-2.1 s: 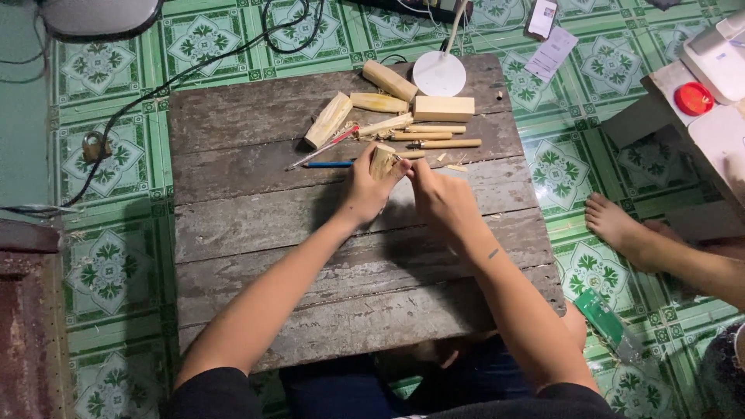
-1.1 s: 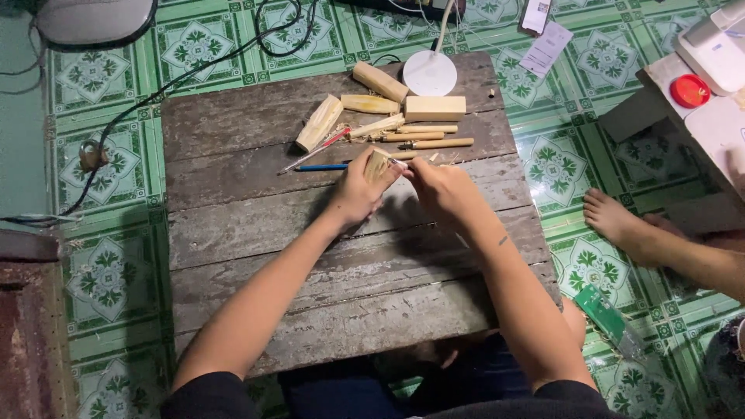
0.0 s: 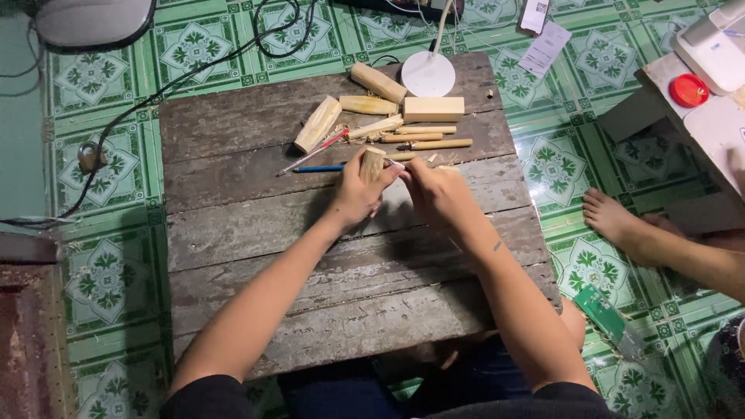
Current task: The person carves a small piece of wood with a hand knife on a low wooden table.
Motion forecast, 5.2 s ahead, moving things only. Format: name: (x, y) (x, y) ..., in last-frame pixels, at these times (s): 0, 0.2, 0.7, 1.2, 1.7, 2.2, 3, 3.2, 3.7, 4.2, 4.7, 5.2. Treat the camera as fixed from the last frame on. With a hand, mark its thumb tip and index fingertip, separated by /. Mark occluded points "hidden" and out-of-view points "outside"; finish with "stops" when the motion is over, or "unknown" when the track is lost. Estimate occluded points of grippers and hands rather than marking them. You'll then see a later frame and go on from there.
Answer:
left hand: (397, 166)/(382, 168) (394, 170)/(385, 164) (395, 174)/(387, 164) (402, 170)/(384, 171) (403, 163)/(381, 172) (398, 168)/(382, 176) (399, 167)/(387, 175) (397, 159)/(381, 170) (401, 167)/(382, 173) (395, 168)/(387, 157) (392, 169)/(394, 155) (399, 170)/(395, 158)

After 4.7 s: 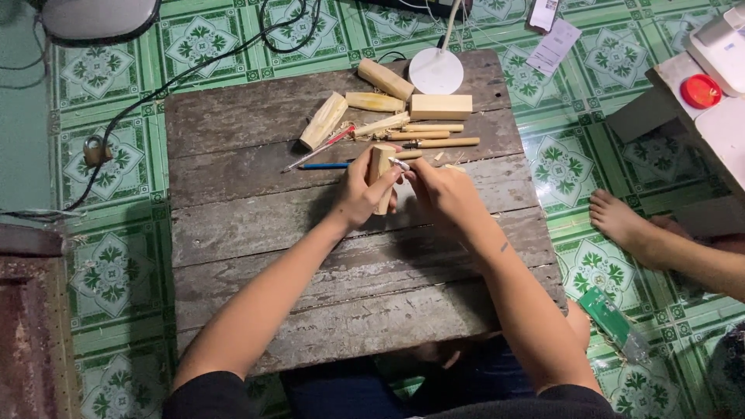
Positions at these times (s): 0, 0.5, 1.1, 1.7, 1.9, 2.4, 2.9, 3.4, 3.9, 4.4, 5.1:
small whittled wood piece: (381, 176) (381, 165) (379, 164) (381, 163) (380, 162) (383, 159) (378, 154) (379, 163) (390, 171) (387, 174) (385, 176)
black-handled craft knife: (403, 165) (400, 169) (395, 170) (396, 169) (394, 168) (397, 161) (396, 150) (399, 160) (413, 173) (412, 178) (418, 168)
left hand: (398, 166)/(400, 153) (406, 168)/(401, 155) (409, 154)/(392, 167) (407, 155)/(387, 171) (407, 154)/(388, 169) (409, 153)/(390, 171) (398, 141)/(387, 160) (405, 161)/(391, 172) (411, 174)/(397, 184) (405, 173)/(400, 191) (402, 177)/(399, 179)
right hand: (411, 173)/(414, 172) (411, 181)/(411, 176) (403, 175)/(406, 180) (400, 172)/(405, 177) (400, 173)/(408, 179) (399, 169)/(407, 172) (406, 171)/(402, 163) (405, 173)/(407, 173) (418, 181)/(416, 176) (414, 182)/(409, 189) (420, 175)/(418, 174)

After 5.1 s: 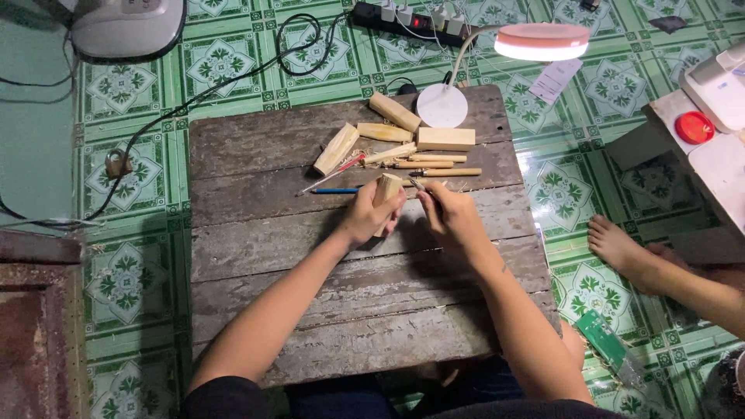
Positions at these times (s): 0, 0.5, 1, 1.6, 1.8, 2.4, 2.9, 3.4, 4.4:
black-handled craft knife: (419, 186) (414, 195) (401, 191) (397, 191) (397, 190) (398, 187) (402, 184) stops
left hand: (404, 194)/(401, 196) (399, 193)/(399, 185) (405, 192)/(395, 185) (411, 188)/(390, 193) (408, 182)/(388, 196) (406, 188)/(394, 189) (413, 177)/(389, 193) (413, 185)/(392, 188) (416, 187)/(393, 198)
right hand: (421, 194)/(419, 192) (407, 199)/(406, 186) (408, 199)/(398, 188) (406, 200)/(397, 188) (406, 198)/(396, 185) (408, 198)/(397, 186) (409, 192)/(403, 180) (413, 196)/(403, 180) (415, 194)/(406, 177)

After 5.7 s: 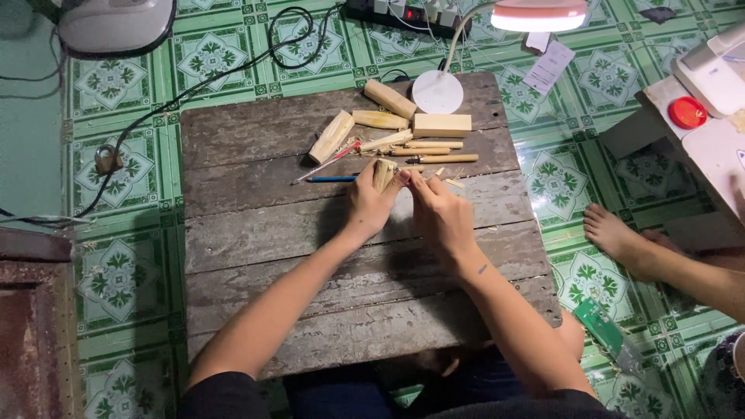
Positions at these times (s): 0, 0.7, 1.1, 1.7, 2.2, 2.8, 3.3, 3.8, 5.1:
small whittled wood piece: (383, 176) (385, 176) (386, 177) (390, 176) (387, 175) (388, 188) (380, 199) (374, 206) (368, 206)
black-handled craft knife: (405, 171) (406, 178) (409, 175) (416, 167) (419, 159) (419, 161) (406, 197) (411, 197) (412, 162)
left hand: (413, 165)/(392, 179) (417, 173)/(396, 175) (416, 168)/(397, 178) (416, 167)/(398, 177) (401, 172)/(396, 157) (404, 176)/(404, 172) (380, 160)/(386, 162) (376, 157)/(376, 164) (344, 139)/(355, 151)
right hand: (414, 183)/(405, 168) (416, 184)/(403, 174) (417, 181)/(407, 171) (422, 173)/(414, 162) (433, 172)/(422, 157) (424, 170)/(416, 153) (414, 175)/(409, 161) (406, 203)/(405, 193) (404, 158)/(403, 156)

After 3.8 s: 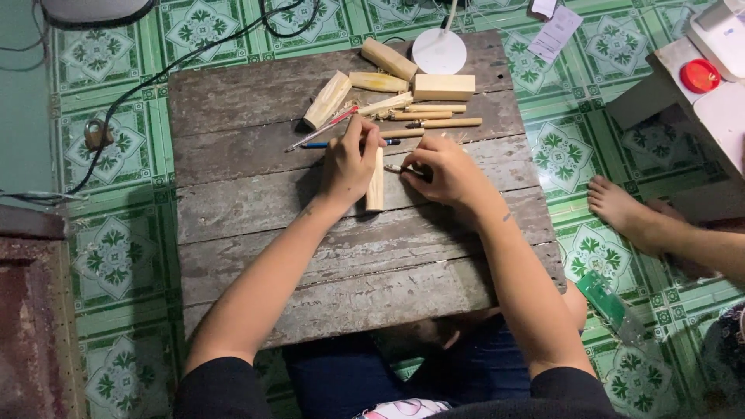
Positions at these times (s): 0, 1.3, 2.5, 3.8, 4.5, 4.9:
black-handled craft knife: (413, 172) (423, 135) (435, 130) stops
wooden-handled carving chisel: (398, 134) (398, 134) (460, 91) (433, 103) (444, 123) (448, 130)
left hand: (377, 127)/(377, 136) (342, 108)/(354, 121) (368, 142)/(366, 147) (104, 265)/(105, 237) (361, 218)/(346, 164) (359, 194)/(359, 169)
right hand: (409, 179)/(407, 167) (407, 130)/(405, 128) (435, 113)/(438, 106) (433, 126)/(424, 103) (432, 126)/(428, 126) (437, 124)/(431, 139)

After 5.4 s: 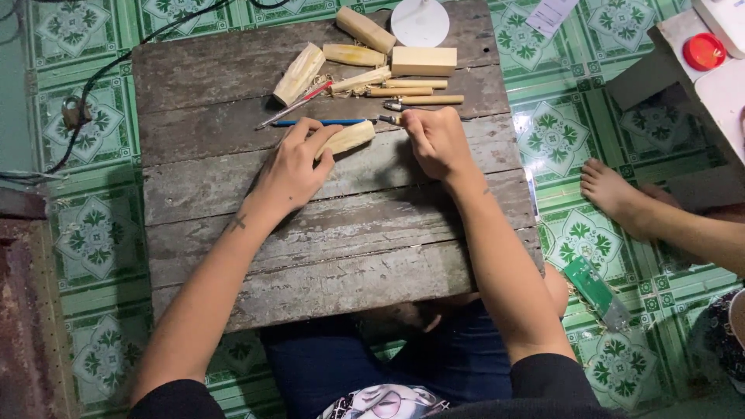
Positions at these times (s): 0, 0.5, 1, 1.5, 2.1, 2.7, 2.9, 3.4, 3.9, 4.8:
small whittled wood piece: (345, 140) (349, 143) (363, 155) (367, 161) (372, 166) stops
wooden-handled carving chisel: (402, 121) (398, 120) (398, 118) (402, 103) (402, 170) (390, 202) (388, 202) (384, 200) (378, 189) (382, 197)
left hand: (324, 146)/(343, 128) (328, 141)/(348, 133) (342, 146)/(366, 144) (352, 138)/(369, 126) (377, 204)/(359, 129) (379, 209)/(362, 132) (378, 209)/(363, 134) stops
right hand: (407, 112)/(416, 140) (404, 111)/(416, 140) (402, 110)/(415, 139) (410, 103)/(420, 127) (414, 191)/(401, 162) (407, 245)/(398, 195) (409, 251)/(397, 195) (405, 244)/(393, 193) (395, 222)/(388, 173) (402, 233)/(391, 184)

